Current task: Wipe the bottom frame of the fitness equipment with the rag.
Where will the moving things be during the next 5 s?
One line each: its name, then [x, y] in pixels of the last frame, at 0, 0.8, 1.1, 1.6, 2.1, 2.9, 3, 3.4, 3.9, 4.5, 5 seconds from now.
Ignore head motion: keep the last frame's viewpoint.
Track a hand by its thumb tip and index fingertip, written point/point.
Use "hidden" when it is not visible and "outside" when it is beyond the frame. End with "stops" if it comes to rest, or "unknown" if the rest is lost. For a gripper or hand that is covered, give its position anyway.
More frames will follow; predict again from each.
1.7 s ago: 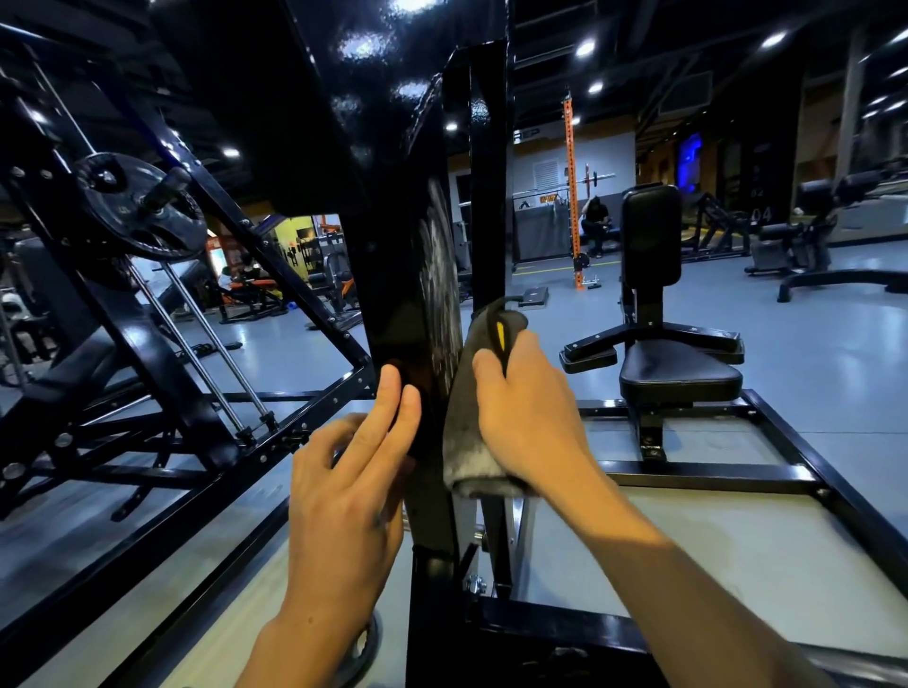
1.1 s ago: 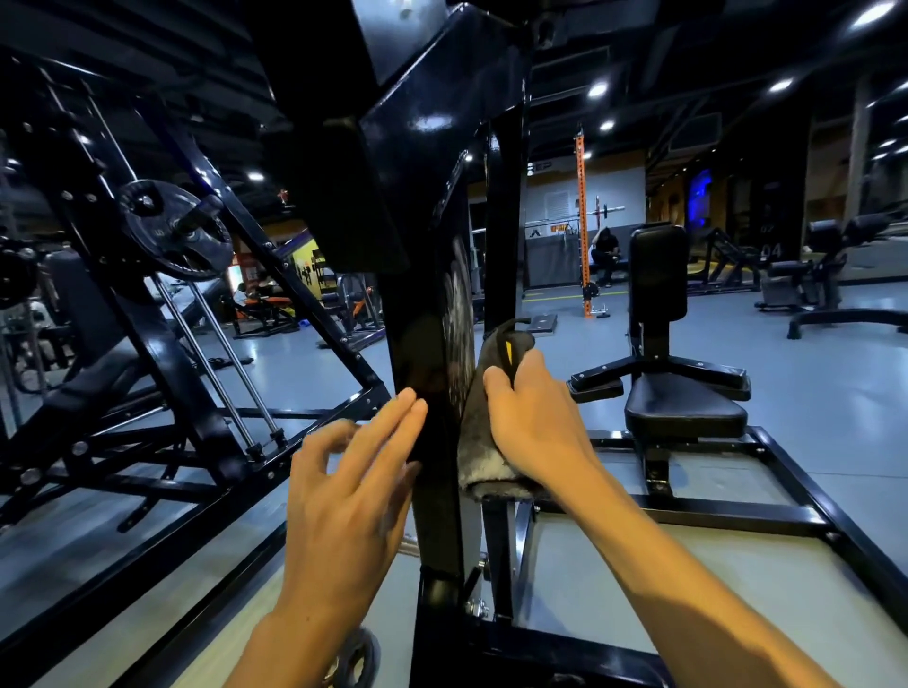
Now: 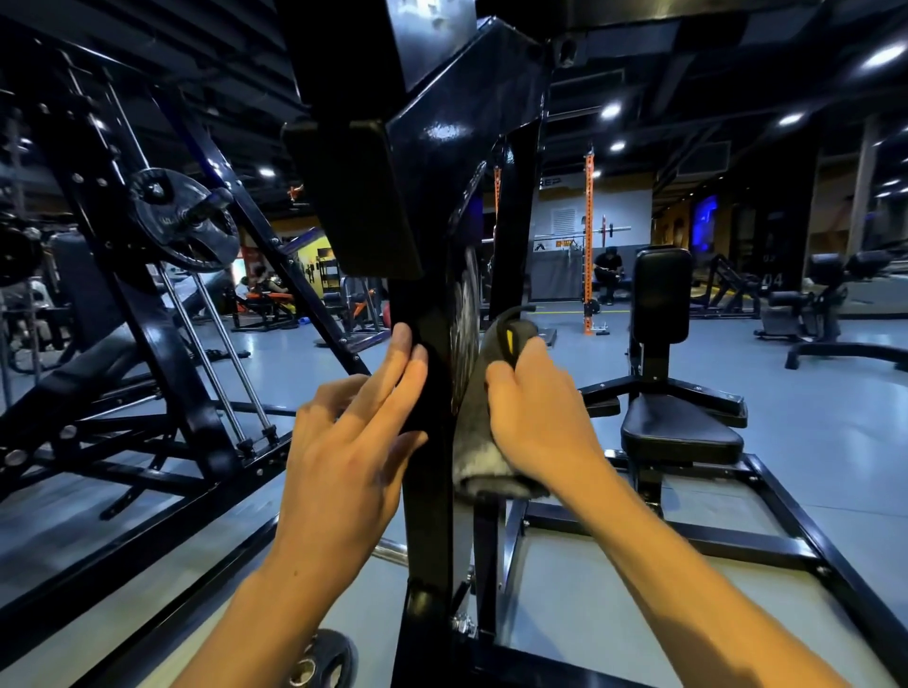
gray and yellow rag: [492, 411] [482, 455] [484, 417] [489, 429] [494, 350] [480, 409] [475, 480] [481, 369] [476, 429] [476, 406] [475, 424]
right hand: [497, 360]/[503, 375] [475, 394]/[488, 418] [489, 364]/[497, 378] [496, 380]/[500, 392] [508, 298]/[514, 318] [498, 349]/[497, 364] [490, 423]/[487, 434] [502, 312]/[506, 312] [497, 381]/[500, 383] [484, 346]/[490, 358] [485, 369]/[490, 372]

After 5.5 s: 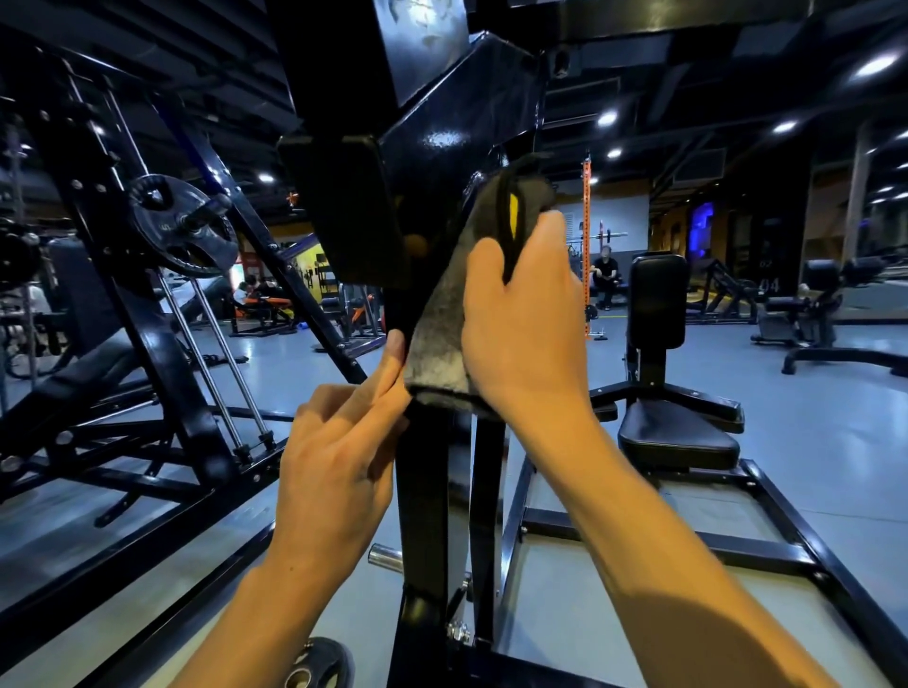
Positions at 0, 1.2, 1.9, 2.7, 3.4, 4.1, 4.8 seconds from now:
gray and yellow rag: [475, 291] [499, 335] [554, 315] [539, 371] [516, 427] [637, 487] [656, 533]
left hand: [395, 435]/[410, 366] [401, 434]/[404, 347] [404, 440]/[402, 346] [386, 441]/[404, 345] [392, 432]/[410, 348] [681, 509]/[641, 409] [626, 502]/[672, 493]
right hand: [493, 234]/[495, 243] [494, 285]/[499, 299] [546, 277]/[550, 287] [557, 346]/[547, 312] [540, 337]/[489, 351] [656, 406]/[634, 382] [687, 460]/[668, 454]

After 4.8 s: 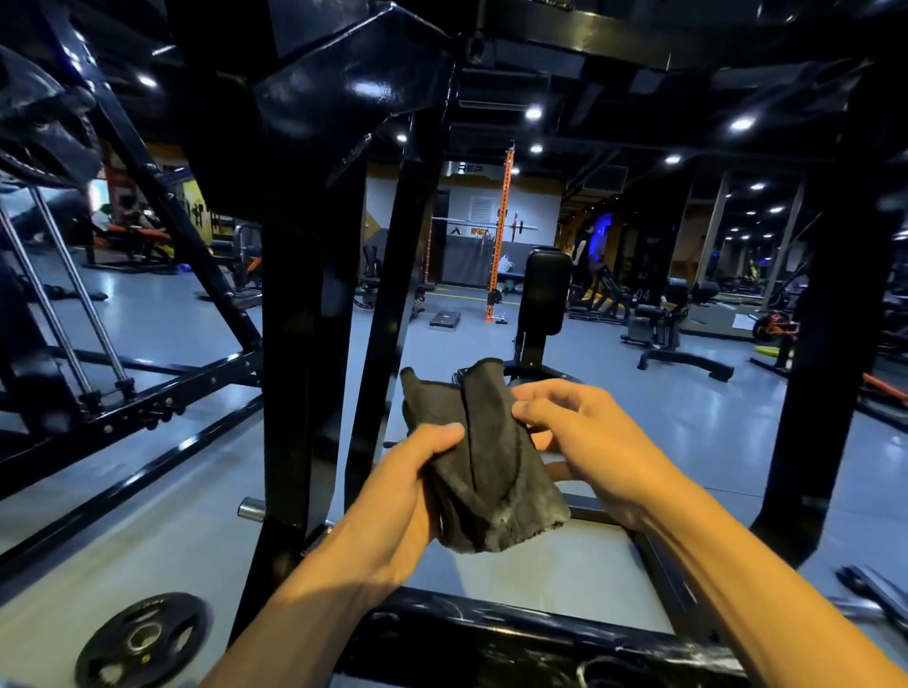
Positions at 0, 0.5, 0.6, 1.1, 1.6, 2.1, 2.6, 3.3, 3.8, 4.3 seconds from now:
gray and yellow rag: [480, 461] [498, 481] [498, 483] [497, 496] [510, 498] [510, 491] [502, 494] [575, 508] [529, 474] [519, 465]
left hand: [458, 435]/[495, 430] [460, 466]/[491, 445] [459, 470]/[487, 448] [533, 481]/[522, 464] [493, 466]/[503, 486] [449, 456]/[473, 455] [512, 367]/[556, 374] [472, 439]/[517, 512] [505, 441]/[494, 455] [508, 373]/[456, 421]
right hand: [511, 407]/[501, 403] [531, 447]/[524, 443] [525, 440]/[519, 459] [492, 430]/[465, 470] [536, 431]/[492, 481] [556, 476]/[527, 470] [554, 521]/[524, 472] [606, 409]/[582, 421] [601, 430]/[575, 452] [586, 435]/[564, 453]

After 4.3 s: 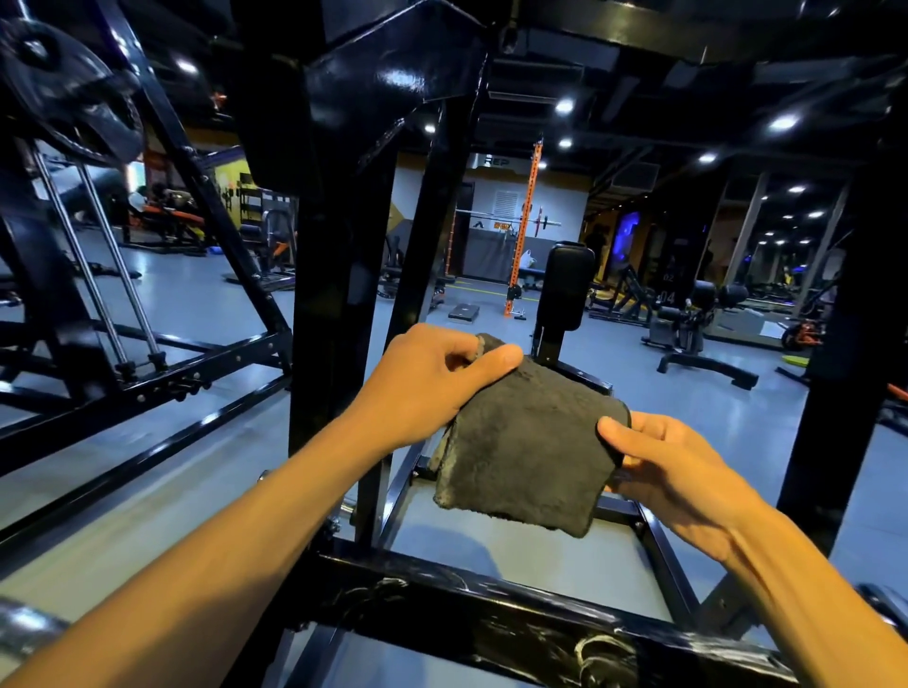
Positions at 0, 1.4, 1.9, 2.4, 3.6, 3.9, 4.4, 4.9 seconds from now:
gray and yellow rag: [528, 440] [461, 416] [446, 330] [377, 229] [405, 189] [414, 208] [368, 384] [344, 485]
left hand: [522, 351]/[470, 395] [427, 405]/[447, 359] [357, 250]/[357, 244] [311, 214]/[316, 202] [313, 206]/[332, 209] [315, 204]/[336, 208] [315, 217]/[325, 216] [308, 252]/[318, 250]
right hand: [594, 415]/[572, 434] [453, 456]/[465, 417] [428, 288]/[449, 290] [346, 238]/[380, 223] [363, 195]/[403, 182] [389, 211]/[419, 199] [347, 344]/[371, 335] [337, 447]/[361, 450]

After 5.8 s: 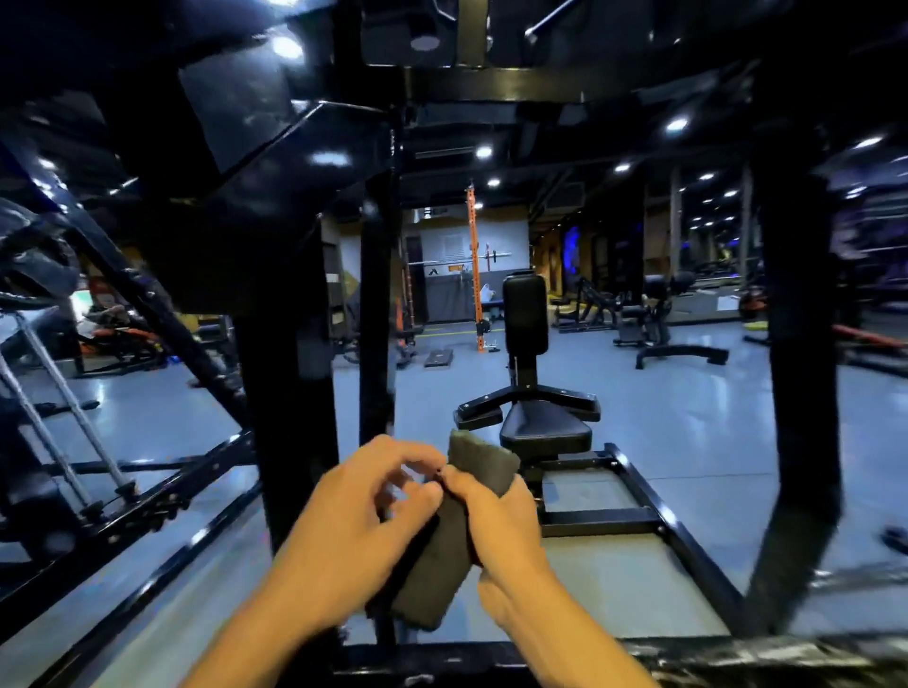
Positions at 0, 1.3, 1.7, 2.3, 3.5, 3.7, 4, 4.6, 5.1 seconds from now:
gray and yellow rag: [451, 525] outside outside outside outside outside outside outside outside
left hand: [434, 481]/[446, 462] outside outside outside outside outside outside outside outside
right hand: [437, 471]/[451, 462] outside outside outside outside outside outside outside outside

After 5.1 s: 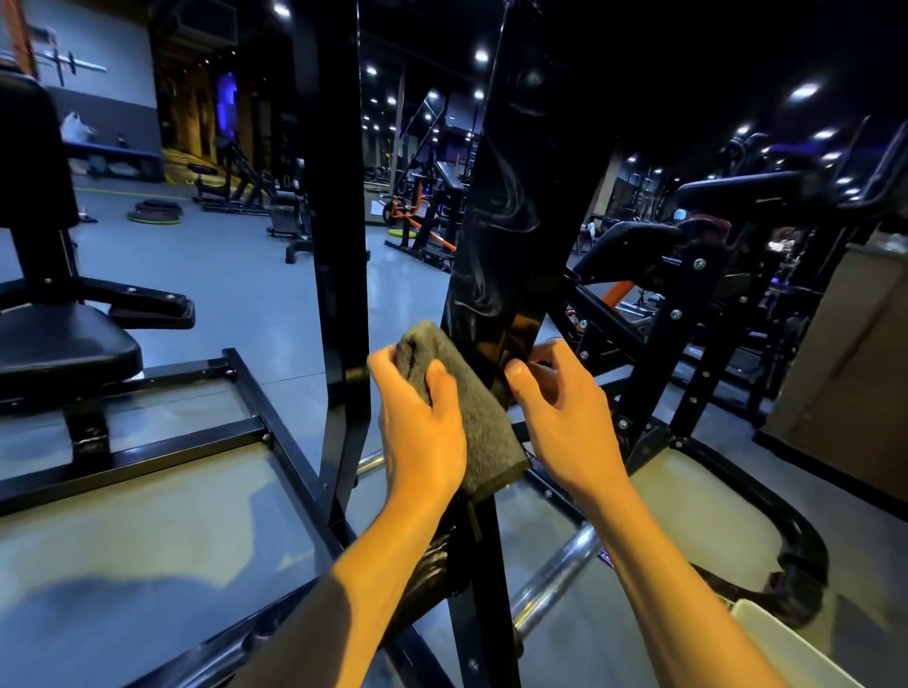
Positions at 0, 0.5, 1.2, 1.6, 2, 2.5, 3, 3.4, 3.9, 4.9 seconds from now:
gray and yellow rag: [458, 411] [461, 402] [453, 388] [475, 337] [453, 423] [460, 380] [483, 291] [472, 328] [469, 341] [499, 305]
left hand: [431, 358]/[418, 349] [432, 348]/[418, 339] [424, 330]/[413, 329] [435, 276]/[426, 272] [421, 364]/[409, 360] [431, 319]/[420, 314] [449, 219]/[441, 211] [440, 257]/[429, 249] [439, 276]/[428, 264] [459, 236]/[450, 219]
right hand: [512, 359]/[515, 367] [510, 360]/[516, 369] [511, 360]/[516, 365] [512, 365]/[518, 368] [511, 362]/[515, 363] [510, 363]/[515, 369] [513, 361]/[514, 358] [511, 359]/[515, 363] [511, 362]/[513, 363] [520, 379]/[513, 368]

